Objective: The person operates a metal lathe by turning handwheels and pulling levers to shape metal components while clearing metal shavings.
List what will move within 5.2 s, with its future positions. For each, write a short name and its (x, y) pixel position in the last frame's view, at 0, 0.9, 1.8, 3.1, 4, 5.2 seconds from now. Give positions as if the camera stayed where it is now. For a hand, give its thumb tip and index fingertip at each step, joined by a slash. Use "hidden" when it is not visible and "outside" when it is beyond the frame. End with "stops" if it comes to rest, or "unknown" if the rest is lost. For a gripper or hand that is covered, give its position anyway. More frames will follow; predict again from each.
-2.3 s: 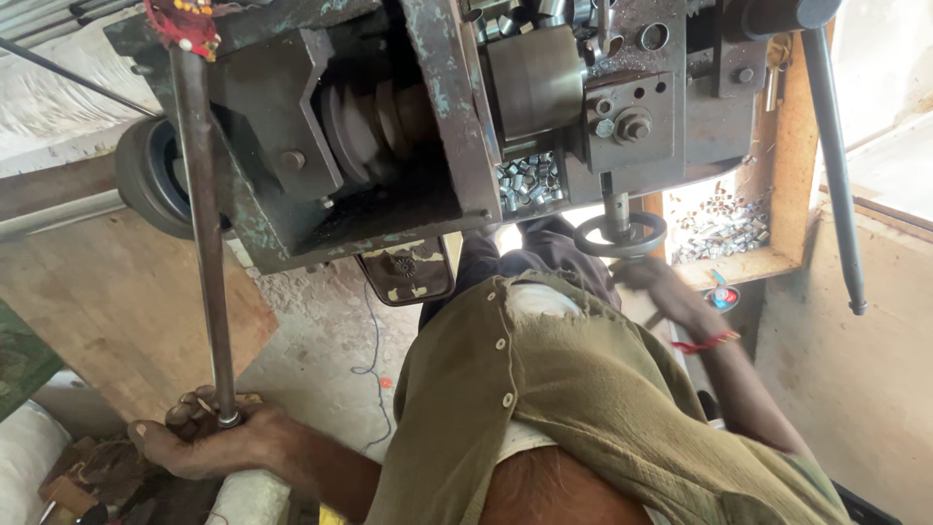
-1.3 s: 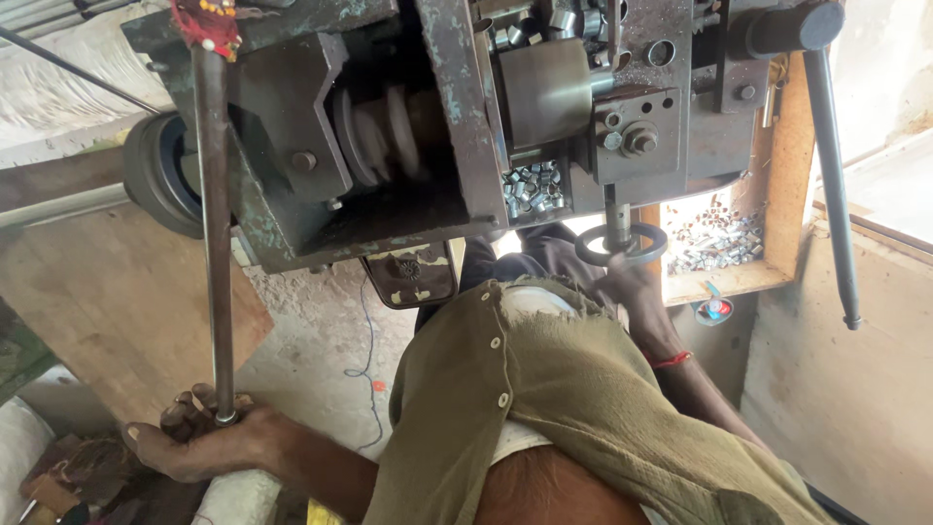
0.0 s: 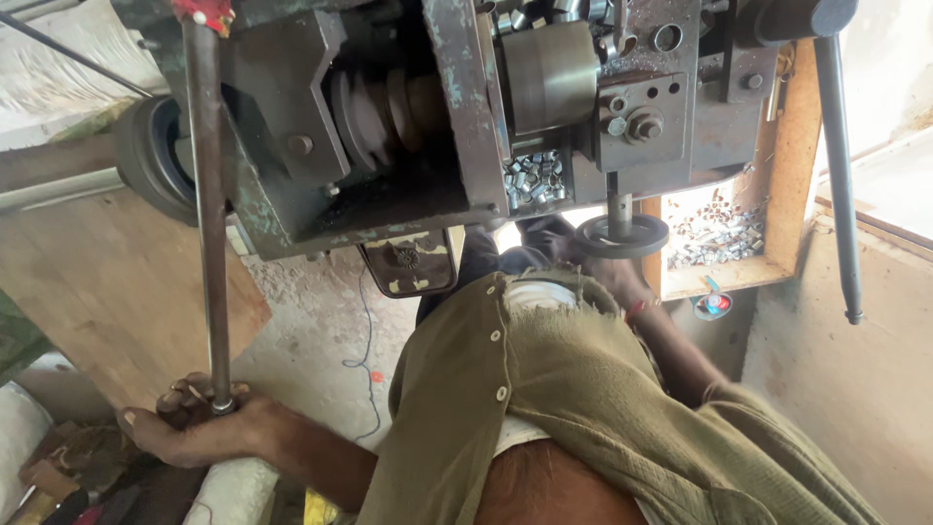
left hand: (128, 419)/(127, 406) (138, 424)/(141, 413) (131, 424)/(127, 411) (149, 422)/(156, 401) (120, 433)/(145, 412) (118, 427)/(127, 403)
right hand: (579, 247)/(576, 248) (630, 260)/(616, 251) (692, 223)/(649, 256) (606, 241)/(593, 241) (682, 233)/(641, 235) (621, 232)/(612, 236)

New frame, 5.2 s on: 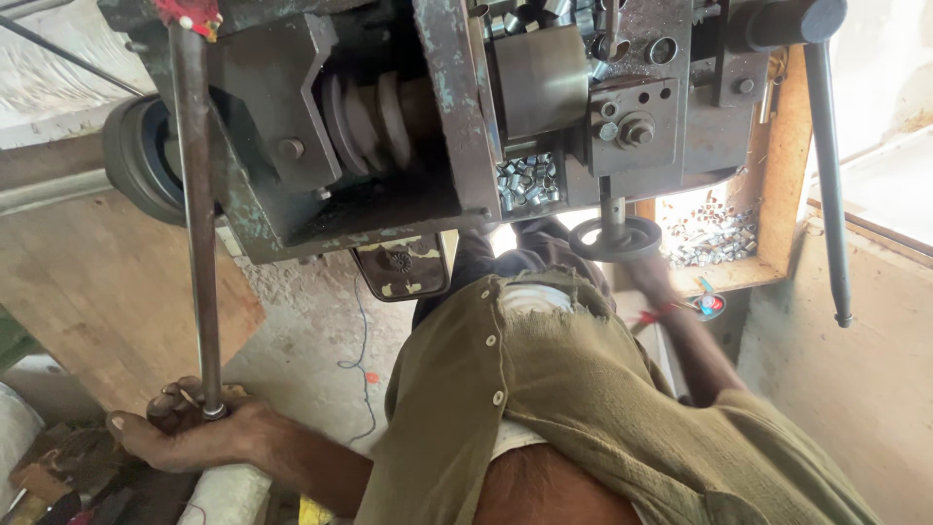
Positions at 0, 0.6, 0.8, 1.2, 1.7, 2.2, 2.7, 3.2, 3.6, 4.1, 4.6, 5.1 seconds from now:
left hand: (110, 426)/(120, 401) (122, 425)/(137, 405) (123, 422)/(119, 412) (129, 426)/(123, 411) (126, 426)/(119, 411) (124, 431)/(126, 409) (119, 418)/(134, 398) (131, 425)/(120, 412) (132, 423)/(121, 406) (129, 421)/(122, 401) (130, 425)/(124, 411) (122, 427)/(136, 408)
right hand: (617, 235)/(608, 238) (589, 243)/(590, 242) (629, 258)/(608, 265) (597, 276)/(611, 265) (688, 229)/(646, 262) (591, 259)/(592, 258) (577, 252)/(571, 253) (622, 260)/(612, 243) (641, 242)/(615, 254) (692, 231)/(653, 265) (665, 234)/(632, 252) (607, 274)/(588, 279)

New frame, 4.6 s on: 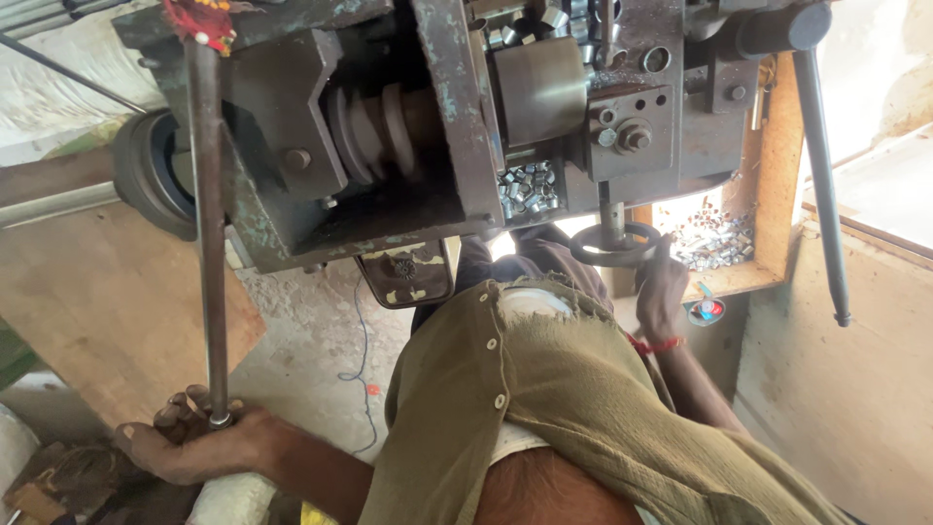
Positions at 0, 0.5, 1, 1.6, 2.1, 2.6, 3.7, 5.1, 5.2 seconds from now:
long steel lever with red cloth: (211, 230) (207, 238) (222, 234) (224, 201) (234, 200) (247, 214) (248, 216) (252, 218) (255, 222)
black lathe handwheel: (615, 244) (611, 241) (599, 244) (582, 262) stops
left hand: (128, 436)/(121, 422) (120, 438)/(134, 419) (177, 421)/(179, 406) (291, 353)/(295, 344) (294, 342)/(293, 328) (303, 343)/(301, 329) stops
right hand: (658, 239)/(626, 258) (602, 280)/(584, 285) (557, 255)/(548, 250) (628, 199)/(647, 177) (613, 107)/(621, 20) (628, 31)/outside (572, 31)/outside (561, 4)/outside (550, 22)/(538, 6)

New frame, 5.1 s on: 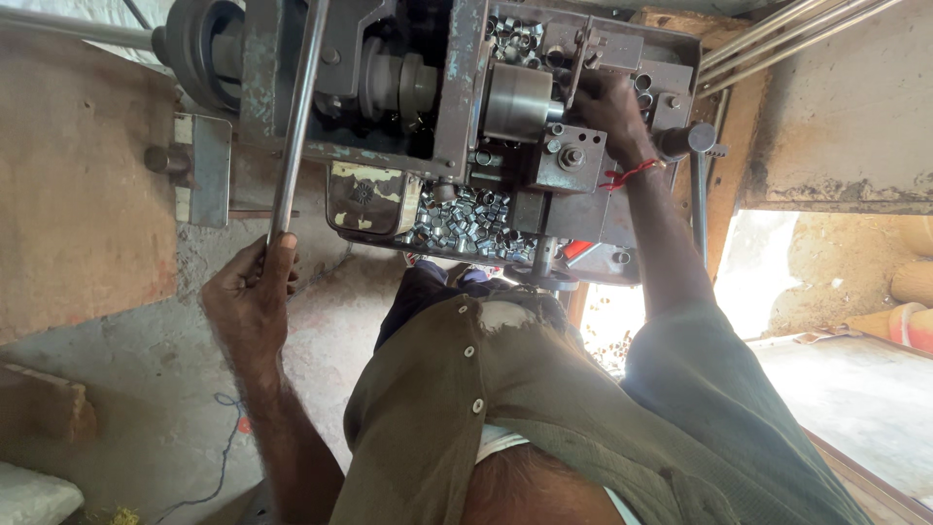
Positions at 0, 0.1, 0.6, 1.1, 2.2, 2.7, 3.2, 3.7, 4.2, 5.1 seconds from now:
long steel lever with red cloth: (299, 117) (300, 119) (283, 110) (286, 99) (275, 95) (270, 98) (264, 94) (259, 93) (258, 86) (252, 88)
left hand: (290, 240)/(282, 236) (289, 238)/(283, 235) (267, 246)/(265, 239) (265, 244)/(263, 240) (254, 253)/(257, 251) (253, 254)/(255, 254) (247, 254)/(251, 257) (246, 253)/(249, 255) (241, 254)/(242, 252) (240, 253)/(242, 260)
right hand: (569, 89)/(566, 83) (559, 97)/(553, 86) (709, 36)/(702, 43) (609, 86)/(639, 65) (605, 148)/(616, 135) (607, 136)/(620, 127) (608, 164)/(617, 157) (590, 123)/(606, 132) (654, 192)/(663, 193) (720, 120)/(674, 111)

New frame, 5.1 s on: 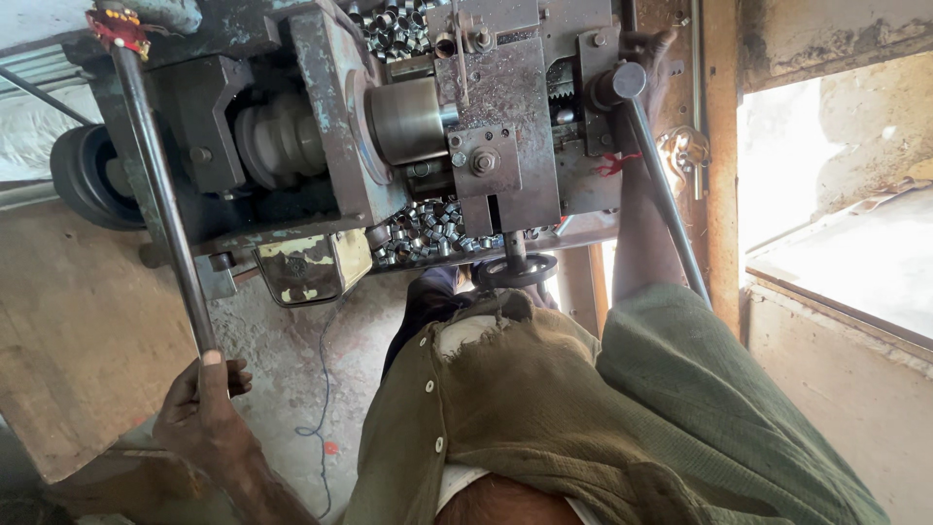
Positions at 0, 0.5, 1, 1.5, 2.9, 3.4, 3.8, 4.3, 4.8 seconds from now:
long steel lever with red cloth: (166, 204) (163, 210) (147, 207) (183, 200) (232, 190) (230, 199) (231, 209) (121, 240) (75, 384)
dark lever with round hub: (669, 207) (669, 207) (669, 207) (669, 207) (669, 207) (669, 207) (669, 207) (669, 207) (459, 154)
left hand: (208, 357)/(219, 357) (211, 359)/(220, 357) (199, 365)/(217, 365) (251, 347)/(238, 335) (244, 350)/(242, 324) (240, 343)/(245, 326) (244, 365)/(237, 329) (193, 414)/(159, 358) (156, 484)/(159, 467)
right hand: (677, 34)/(630, 35) (665, 36)/(625, 20) (631, 93)/(643, 85) (593, 193)/(603, 189) (431, 154)/(432, 131) (451, 234)/(433, 211) (548, 381)/(551, 370) (591, 281)/(606, 272) (483, 193)/(504, 191)

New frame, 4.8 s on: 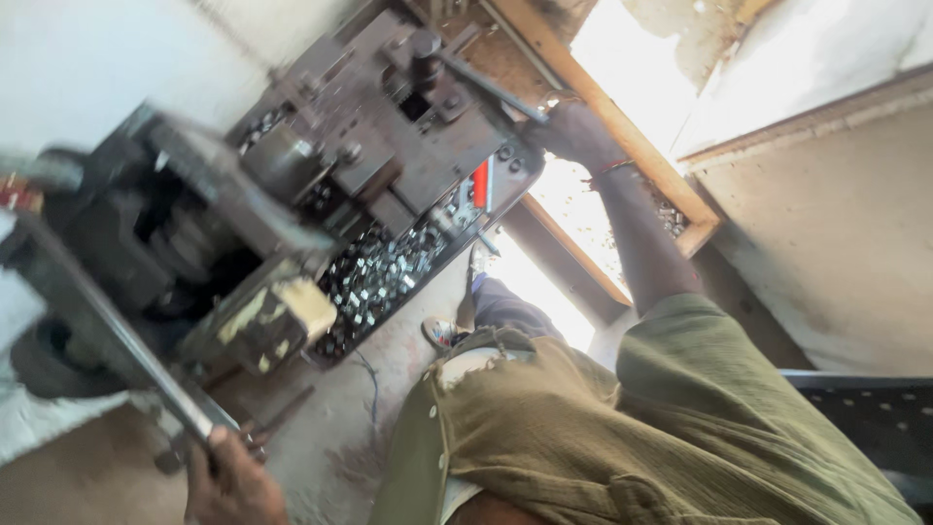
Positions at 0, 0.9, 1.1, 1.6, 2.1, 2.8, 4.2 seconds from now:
long steel lever with red cloth: (120, 328) hidden hidden hidden (345, 164) (515, 132) (324, 115)
dark lever with round hub: (503, 96) (300, 294) (336, 312) (373, 285) (699, 247) (826, 305) (671, 62)
left hand: (215, 432)/(210, 424) (575, 439)/(592, 326) (639, 438)/(650, 336) (638, 394)/(652, 317) (535, 282)/(537, 283) (457, 230)/(455, 233) (365, 280)/(357, 225)
right hand: (526, 130)/(539, 134) (391, 305)/(411, 302) (389, 319)/(407, 315) (422, 303)/(438, 295) (680, 280)/(712, 283) (793, 292)/(811, 334) (653, 59)/(659, 85)

